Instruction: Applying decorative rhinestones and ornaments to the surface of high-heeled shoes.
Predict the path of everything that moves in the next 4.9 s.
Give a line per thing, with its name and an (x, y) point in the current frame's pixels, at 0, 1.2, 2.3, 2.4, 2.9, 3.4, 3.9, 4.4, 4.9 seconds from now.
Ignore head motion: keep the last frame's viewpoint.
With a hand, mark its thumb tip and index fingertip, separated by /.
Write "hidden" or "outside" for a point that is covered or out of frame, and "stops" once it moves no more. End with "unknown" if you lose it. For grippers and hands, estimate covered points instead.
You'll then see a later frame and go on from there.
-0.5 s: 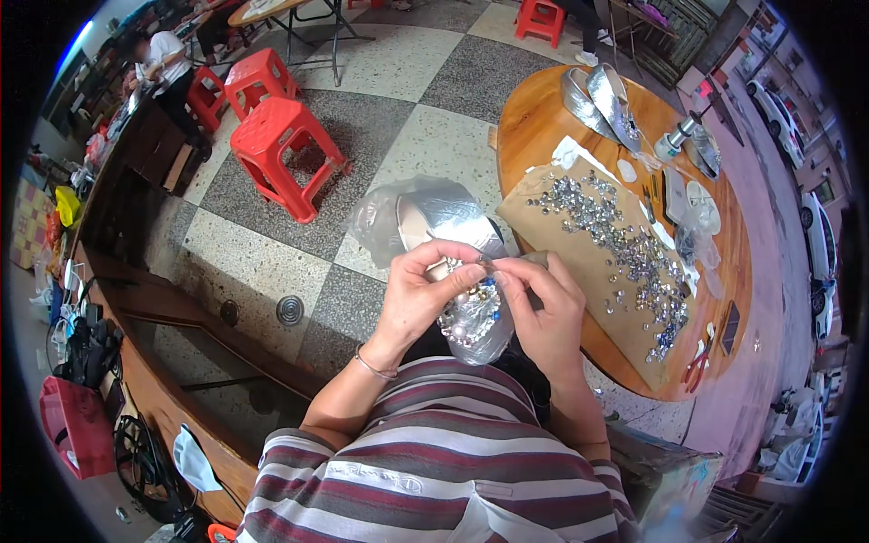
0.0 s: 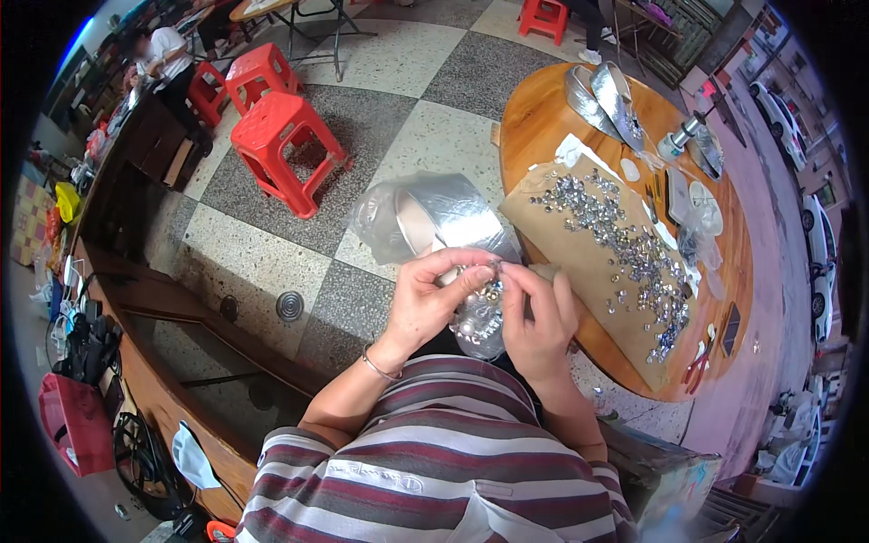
silver shoe upper with rhinestone ornament: (468, 265) (463, 269) (452, 273) (456, 273) (462, 274) (510, 289) (514, 283) (501, 275) (498, 272)
left hand: (487, 277)/(487, 256) (483, 288)/(489, 260) (476, 296)/(481, 271) (476, 295)/(484, 269) (480, 300)/(488, 271) (510, 291)/(518, 264) (522, 290)/(528, 266) (517, 290)/(521, 265) (514, 290)/(519, 264)
right hand: (508, 277)/(511, 264) (494, 285)/(501, 281) (487, 292)/(492, 289) (490, 291)/(495, 288) (495, 297)/(497, 292) (530, 293)/(531, 289) (537, 288)/(542, 283) (530, 289)/(533, 280) (531, 286)/(533, 278)

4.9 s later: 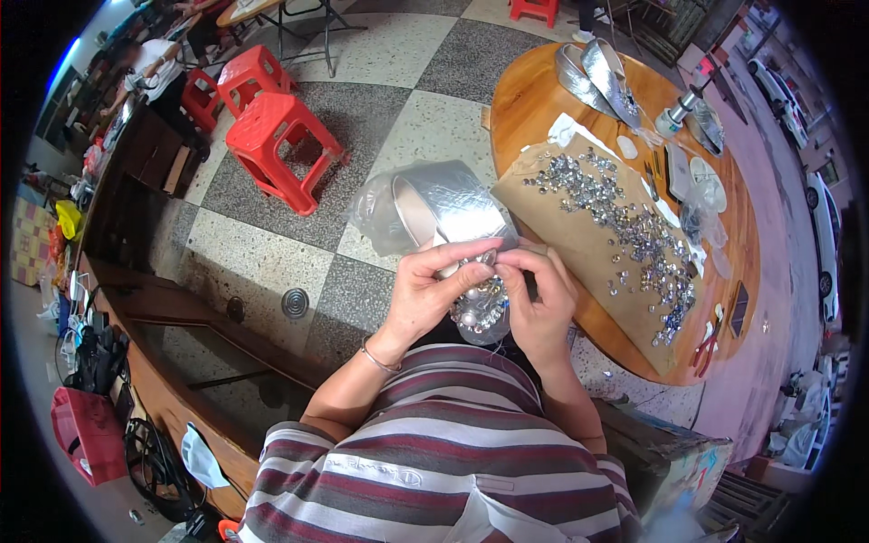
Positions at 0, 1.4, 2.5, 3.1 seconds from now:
silver shoe upper with rhinestone ornament: (468, 251) (497, 249) (564, 247) (531, 231)
left hand: (487, 271)/(493, 242) (502, 268)/(509, 242) (551, 199)/(560, 218) (511, 185)/(521, 199)
right hand: (506, 266)/(507, 257) (527, 266)/(528, 259) (716, 197)/(716, 197) (692, 197)/(691, 197)

